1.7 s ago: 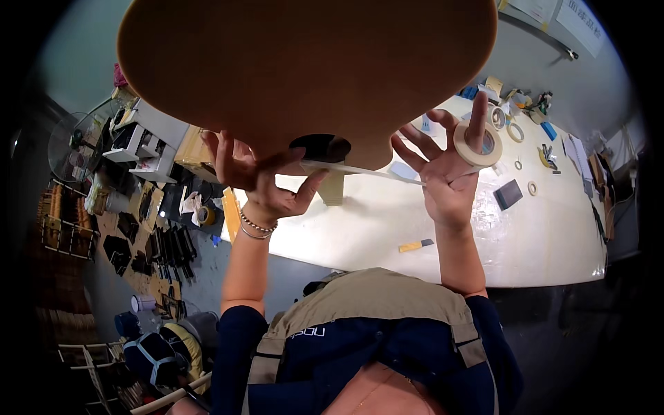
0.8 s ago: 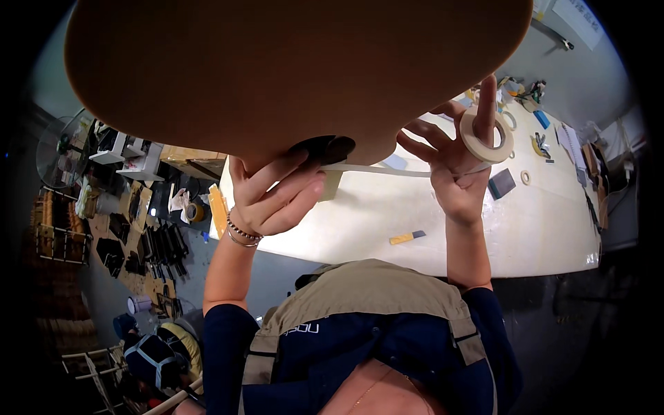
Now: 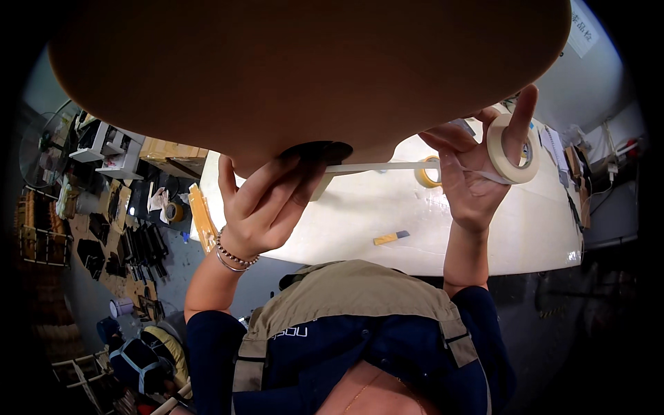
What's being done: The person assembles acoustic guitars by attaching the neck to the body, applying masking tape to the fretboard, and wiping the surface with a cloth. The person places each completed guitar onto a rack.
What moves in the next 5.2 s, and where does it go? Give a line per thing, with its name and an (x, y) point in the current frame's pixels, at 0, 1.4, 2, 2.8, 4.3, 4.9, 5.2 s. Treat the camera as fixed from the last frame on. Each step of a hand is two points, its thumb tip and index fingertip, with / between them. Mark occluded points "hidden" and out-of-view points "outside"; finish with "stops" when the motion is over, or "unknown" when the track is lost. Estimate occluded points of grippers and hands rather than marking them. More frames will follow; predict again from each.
small guitar with pink headstock: (314, 130) (241, 120) (316, 198) (319, 206) (324, 212) (330, 213) (330, 209)
narrow white tape roll: (514, 148) (326, 178) (389, 216) (400, 236) (457, 248) stops
left hand: (300, 185)/(317, 169) (263, 167)/(265, 161) (319, 232)/(311, 215) (313, 233)/(313, 222) (320, 239)/(337, 224) (363, 249)/(393, 235) (408, 250)/(428, 239)
right hand: (448, 144)/(534, 94) (283, 205)/(323, 147) (375, 234)/(378, 194) (383, 233)/(404, 214) (442, 243)/(459, 233) stops

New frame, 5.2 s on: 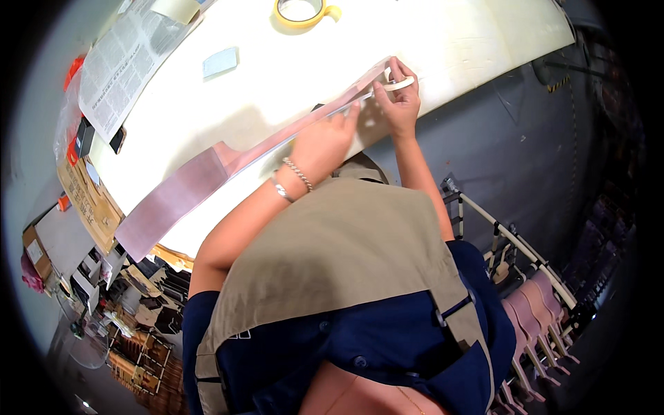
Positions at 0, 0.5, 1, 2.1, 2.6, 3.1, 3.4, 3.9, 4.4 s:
small guitar with pink headstock: (213, 168) (195, 171) (201, 177) (229, 176) (229, 165) (293, 164) (364, 175) (469, 325) (463, 383)
narrow white tape roll: (399, 83) (395, 107) hidden (432, 77) stops
left hand: (337, 128)/(353, 96) (336, 109)/(337, 104) (282, 154)/(274, 139) (218, 200)/(201, 187) (161, 232)/(146, 228) (210, 242)/(176, 220) (248, 208)/(225, 182) (371, 231)/(395, 193) (393, 227)/(418, 198)
right hand: (374, 85)/(390, 60) (370, 102)/(390, 82) (398, 91)/(412, 51) (341, 115)/(320, 85) (273, 149)/(267, 161) (399, 287)/(389, 243) (475, 383)/(533, 331) (491, 390)/(496, 390) outside

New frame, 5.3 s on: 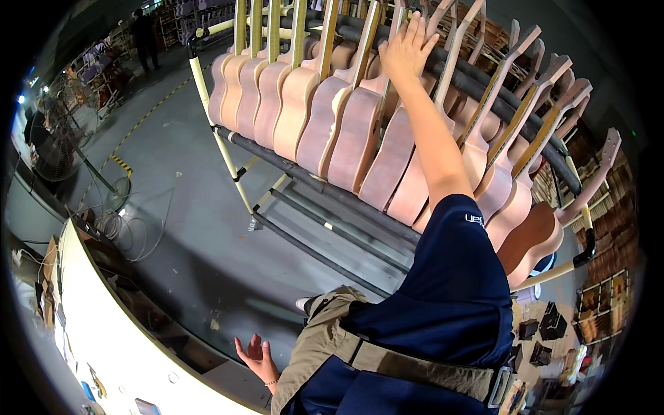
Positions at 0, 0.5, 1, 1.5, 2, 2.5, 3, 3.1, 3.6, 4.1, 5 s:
small guitar with dark gray headstock: (394, 145) (402, 149) (239, 320) outside outside outside outside outside outside outside outside
long amber tape strip: hidden hidden (205, 365) outside outside outside outside outside hidden outside hidden
left hand: (265, 343)/(236, 337) (271, 347)/(242, 341) (250, 412)/(251, 385) outside outside outside outside outside unknown
right hand: (389, 42)/(408, 22) (407, 31)/(414, 35) (166, 217)/(180, 230) outside outside outside outside outside outside outside outside

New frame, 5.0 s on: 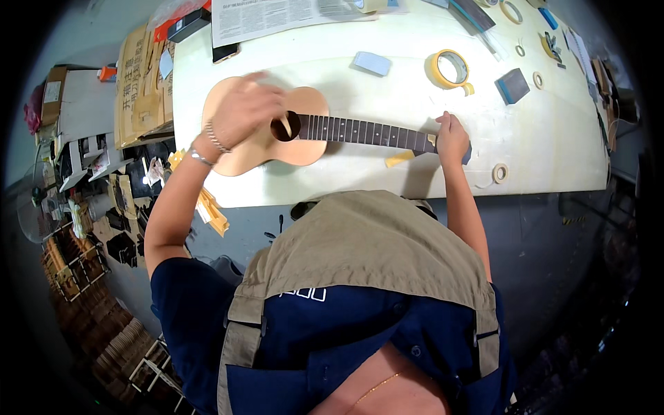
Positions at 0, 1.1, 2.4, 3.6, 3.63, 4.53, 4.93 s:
wide white tape roll: (371, 4) outside (379, 3) stops
newspaper sheet: (275, 16) (275, 16) outside (280, 125) (280, 126) (287, 120) (289, 120)
left hand: (274, 113)/(276, 114) (330, 45)/(334, 26) (282, 9)/(286, 7) (282, 117)/(273, 78) (282, 117)/(277, 77) (288, 143)/(290, 129) (287, 138)/(288, 130)
right hand: (446, 113)/(439, 120) (360, 6)/outside (370, 17)/outside (384, 107)/(384, 103) stops

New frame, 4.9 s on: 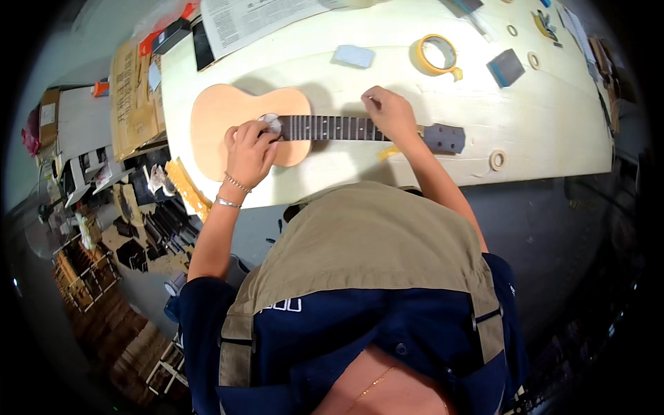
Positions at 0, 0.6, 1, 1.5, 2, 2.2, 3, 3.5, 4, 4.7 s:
yellow tape roll: (436, 54) (427, 91) (429, 131) (489, 148) (490, 149) (485, 145) (472, 120) (470, 122) (479, 132) (474, 117)
yellow-handled blade: (389, 153) (389, 153) (389, 153) (389, 153) (389, 153) (389, 153) (397, 148) (405, 124) (394, 147) (392, 152)
left hand: (270, 144)/(270, 136) (326, 164)/(324, 156) (388, 140)/(387, 134) (271, 125)/(266, 119) (275, 125)/(245, 107) (288, 143)/(276, 115) (389, 152)/(388, 142) (411, 129)/(397, 102) (400, 151)/(397, 118) (278, 127)/(271, 127)
right hand: (365, 99)/(366, 98) (426, 89)/(431, 73) (424, 142)/(437, 118) (460, 140)/(488, 114) (469, 139)/(505, 125) (466, 136)/(503, 125) (444, 106)/(466, 92) (441, 108)/(458, 92) (453, 132)/(480, 105) (471, 118)/(480, 96)

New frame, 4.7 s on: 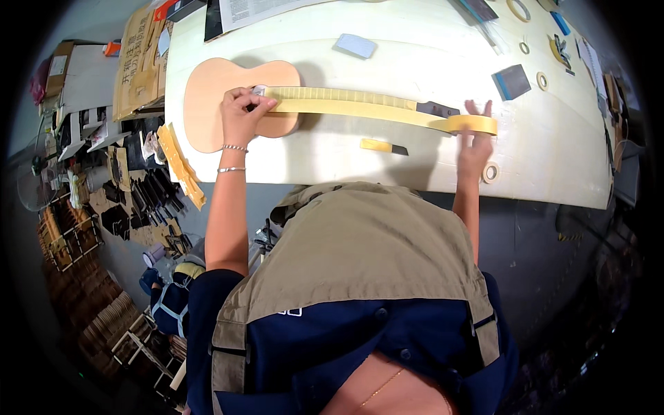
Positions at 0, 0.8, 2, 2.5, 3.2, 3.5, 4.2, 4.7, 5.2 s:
yellow tape roll: (473, 124) (462, 123) (459, 121) (443, 61) (447, 56) stops
yellow-handled blade: (383, 146) (383, 146) (399, 122) (394, 133) (388, 148) stops
light blue scraper card: (355, 46) (355, 46) (355, 46) (355, 46) (355, 46) (328, 47) (271, 94) (327, 54) (358, 41)
left hand: (272, 103)/(266, 102) (289, 126)/(266, 96) (407, 123)/(397, 97) (396, 136)/(398, 112) (248, 103)/(231, 78) (266, 118)/(260, 94) (275, 127)/(259, 100) (269, 112)/(260, 97) (275, 99)/(272, 104)
right hand: (469, 124)/(483, 105) (433, 113)/(481, 103) (435, 113)/(455, 94) (419, 89)/(424, 77) (381, 69)/(383, 53) (326, 62)/(326, 46) (286, 112)/(274, 102) (328, 70)/(321, 52) (357, 87)/(357, 76)

